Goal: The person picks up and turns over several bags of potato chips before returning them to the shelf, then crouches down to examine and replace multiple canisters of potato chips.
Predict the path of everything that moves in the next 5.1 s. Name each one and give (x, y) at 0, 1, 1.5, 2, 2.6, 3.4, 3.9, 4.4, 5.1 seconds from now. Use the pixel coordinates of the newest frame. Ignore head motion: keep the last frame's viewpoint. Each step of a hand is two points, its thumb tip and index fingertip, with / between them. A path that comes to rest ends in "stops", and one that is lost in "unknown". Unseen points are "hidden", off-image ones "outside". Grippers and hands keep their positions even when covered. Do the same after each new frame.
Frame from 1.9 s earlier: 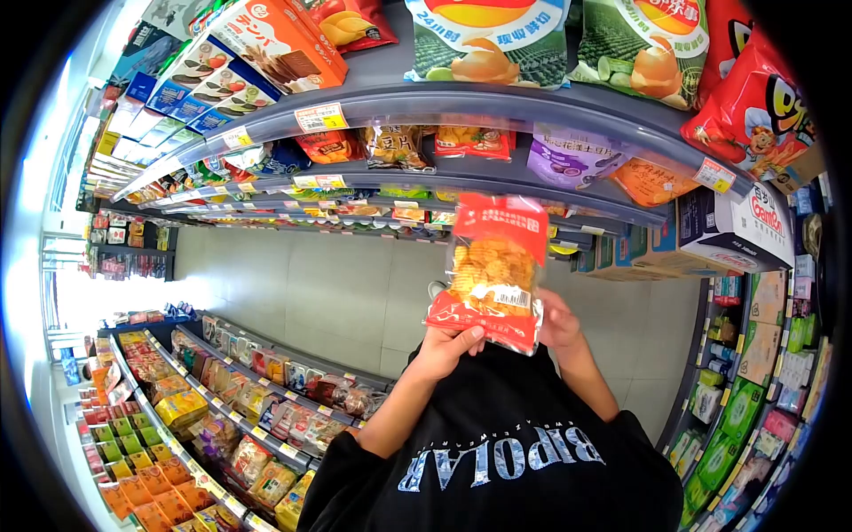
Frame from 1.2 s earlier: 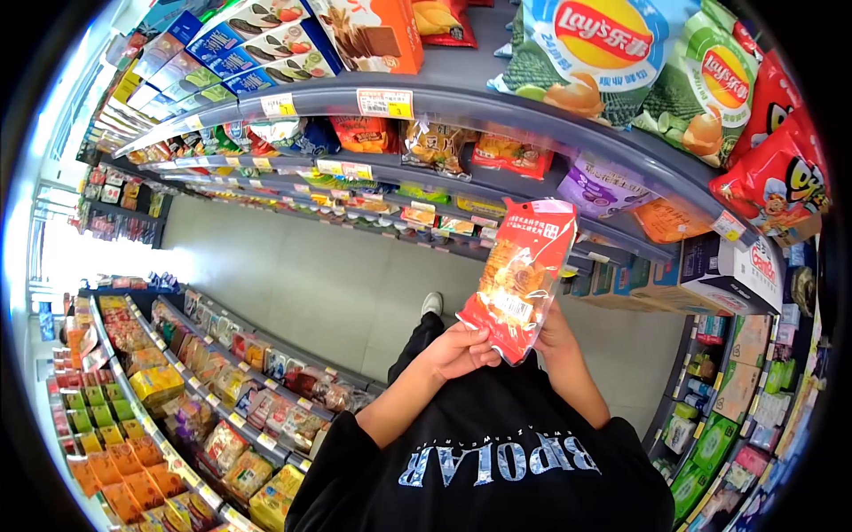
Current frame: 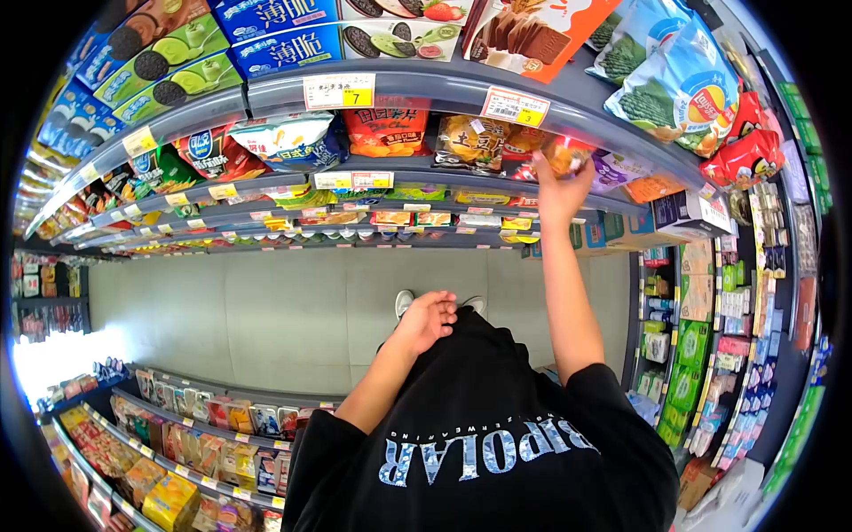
red and clear bag of chips: (563, 157) (544, 151) stops
left hand: (444, 293)/(452, 300) (396, 307)/(400, 310) (413, 306)/(417, 309) (477, 357)/(477, 358) (464, 381)/(464, 381) (370, 397)/(372, 396) (381, 404)/(383, 403) (395, 385)/(401, 387) (397, 430)/(396, 431)
right hand: (538, 156)/(576, 149) (527, 190)/(557, 181) (512, 301)/(515, 294) (559, 323)/(557, 322) (545, 372)/(543, 374) (499, 396)/(504, 394) (498, 373)/(499, 372) (515, 350)/(513, 357) (497, 340)/(502, 340)

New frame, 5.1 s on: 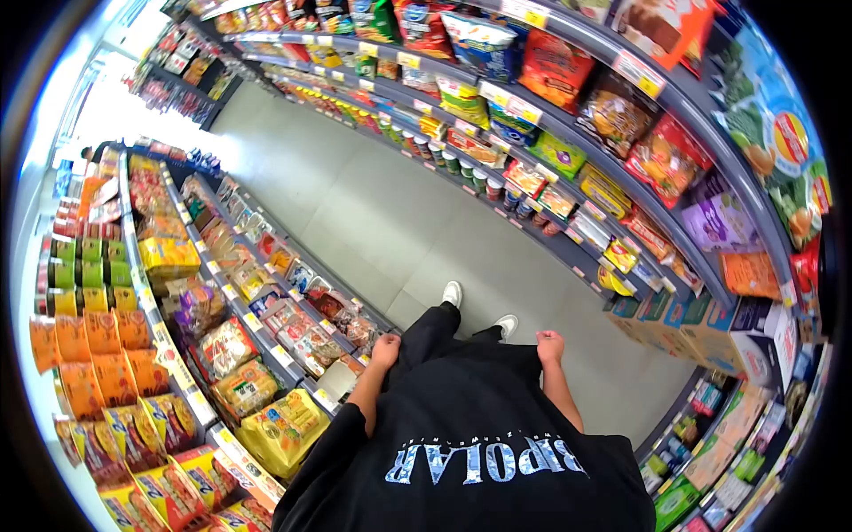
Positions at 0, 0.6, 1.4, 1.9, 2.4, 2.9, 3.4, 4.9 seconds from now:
left hand: (398, 339)/(396, 341) (378, 307)/(380, 309) (348, 289)/(350, 294) (328, 244)/(332, 250) (290, 227)/(288, 229) (305, 211)/(307, 213) (328, 231)/(319, 243) (394, 328)/(396, 326)
right hand: (539, 332)/(543, 336) (505, 311)/(507, 313) (449, 234)/(450, 236) (456, 212)/(455, 215) (393, 236)/(402, 238) (386, 250)/(389, 253) (425, 275)/(428, 277) (513, 328)/(512, 330)

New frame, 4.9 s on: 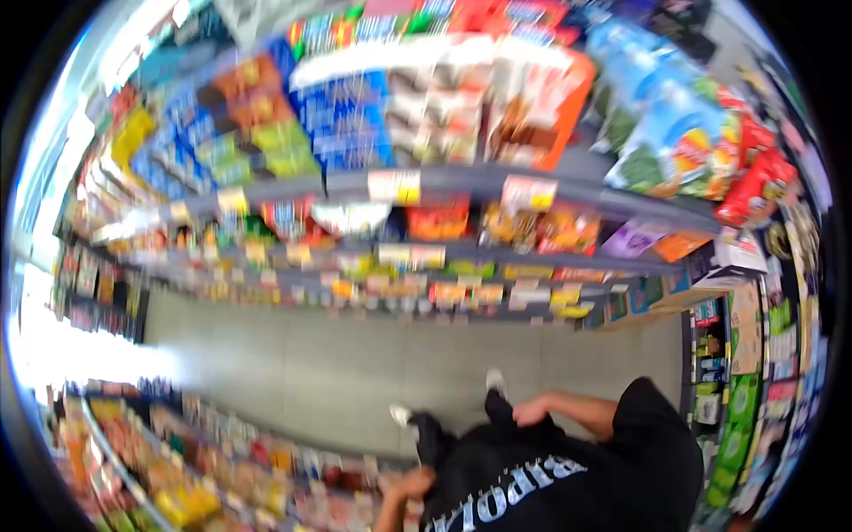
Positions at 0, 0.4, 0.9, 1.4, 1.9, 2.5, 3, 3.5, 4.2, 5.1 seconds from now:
left hand: (427, 483)/(427, 479) (458, 489)/(456, 492) (422, 484)/(418, 488) (484, 486)/(485, 482) (522, 436)/(524, 441) (455, 406)/(453, 404) (468, 374)/(465, 373) (529, 417)/(514, 414) (539, 414)/(538, 413) (515, 405)/(513, 402)
right hand: (520, 426)/(520, 426) (528, 423)/(529, 421) (496, 444)/(500, 444) (503, 407)/(516, 403) (539, 331)/(540, 330) (508, 331)/(513, 316) (497, 314)/(495, 294) stops

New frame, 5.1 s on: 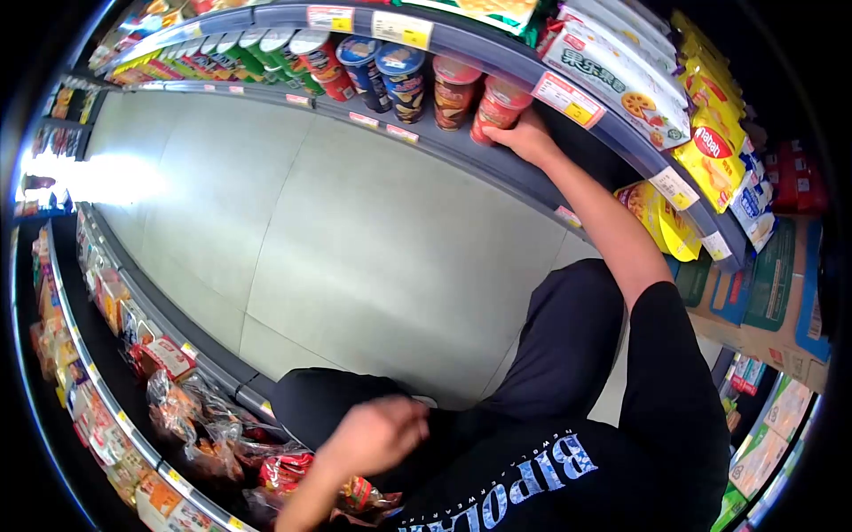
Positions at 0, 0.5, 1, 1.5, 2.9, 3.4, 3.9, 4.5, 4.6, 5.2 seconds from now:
red chip canister with pink lid: (499, 109) (445, 150) (320, 214) (319, 216) (281, 264) (307, 258) stops
left hand: (420, 427)/(419, 413) (407, 261)/(387, 225) (389, 278)/(357, 224) (277, 272)/(356, 231) (252, 265)/(289, 225) (284, 254)/(308, 216) stops
right hand: (485, 133)/(498, 99) (443, 185)/(441, 130) (349, 254)/(351, 186) (346, 228)/(317, 201) (328, 266)/(305, 212) (321, 254)/(315, 214) (324, 236)/(306, 216) stops

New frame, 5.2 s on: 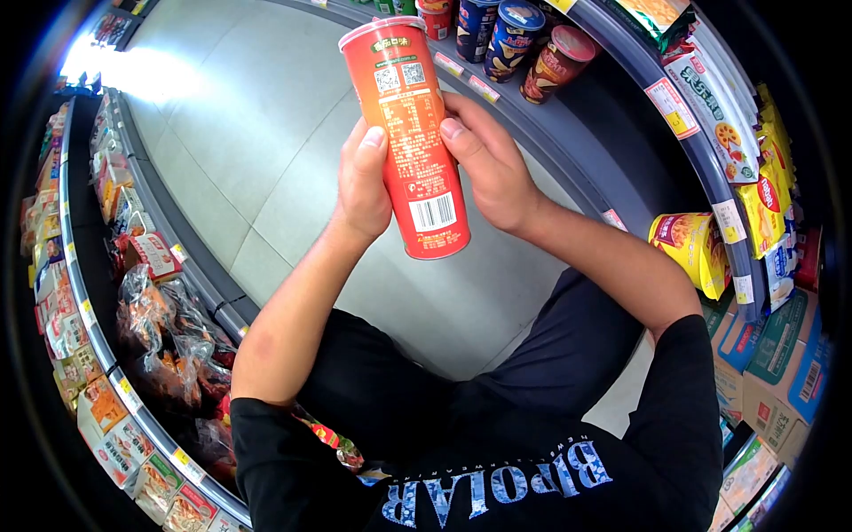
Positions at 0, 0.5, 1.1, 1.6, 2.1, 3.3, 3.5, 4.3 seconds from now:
red chip canister with pink lid: (409, 138) (412, 136) (413, 138) (410, 140) (426, 157) (427, 158) (425, 157) (434, 138)
left hand: (373, 125)/(412, 107) (376, 124)/(415, 106) (377, 125)/(415, 105) (372, 125)/(412, 109) (385, 118)/(419, 139) (391, 112)/(426, 138) (392, 111)/(426, 135) (432, 136)/(417, 134)
right hand: (445, 121)/(421, 104) (448, 121)/(424, 103) (448, 121)/(425, 105) (446, 122)/(423, 109) (442, 114)/(418, 133) (444, 119)/(425, 136) (444, 119)/(424, 137) (431, 166)/(423, 119)

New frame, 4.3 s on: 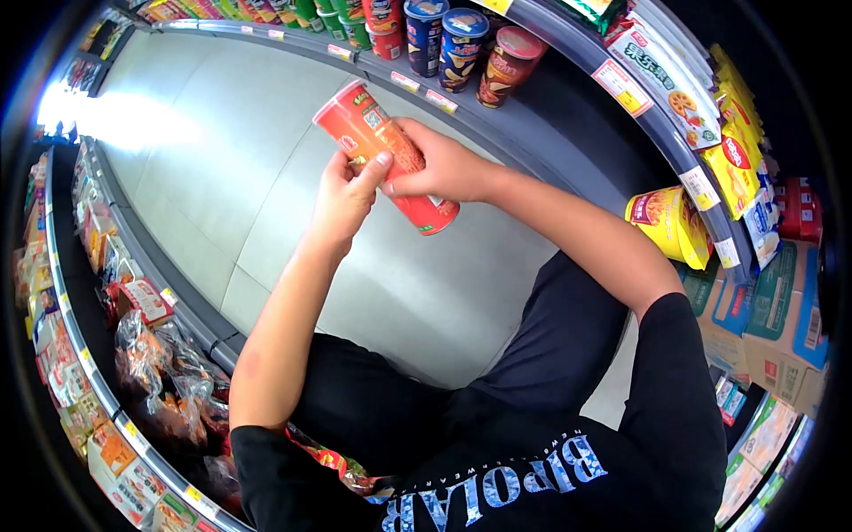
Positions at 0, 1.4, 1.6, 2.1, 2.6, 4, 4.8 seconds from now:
red chip canister with pink lid: (387, 157) (567, 96) (560, 94) (551, 93) (541, 93) stops
brown chip canister: (509, 68) (509, 68) (509, 68) (509, 68) (509, 68) (433, 160) (387, 166)
left hand: (388, 156)/(376, 155) (415, 188)/(402, 163) (420, 192)/(409, 167) (427, 201)/(418, 175) (432, 210)/(426, 202) (414, 158)/(408, 144) (353, 136)/(385, 139)
right hand: (390, 184)/(379, 140) (554, 105)/(571, 86) (546, 108)/(560, 89) unknown

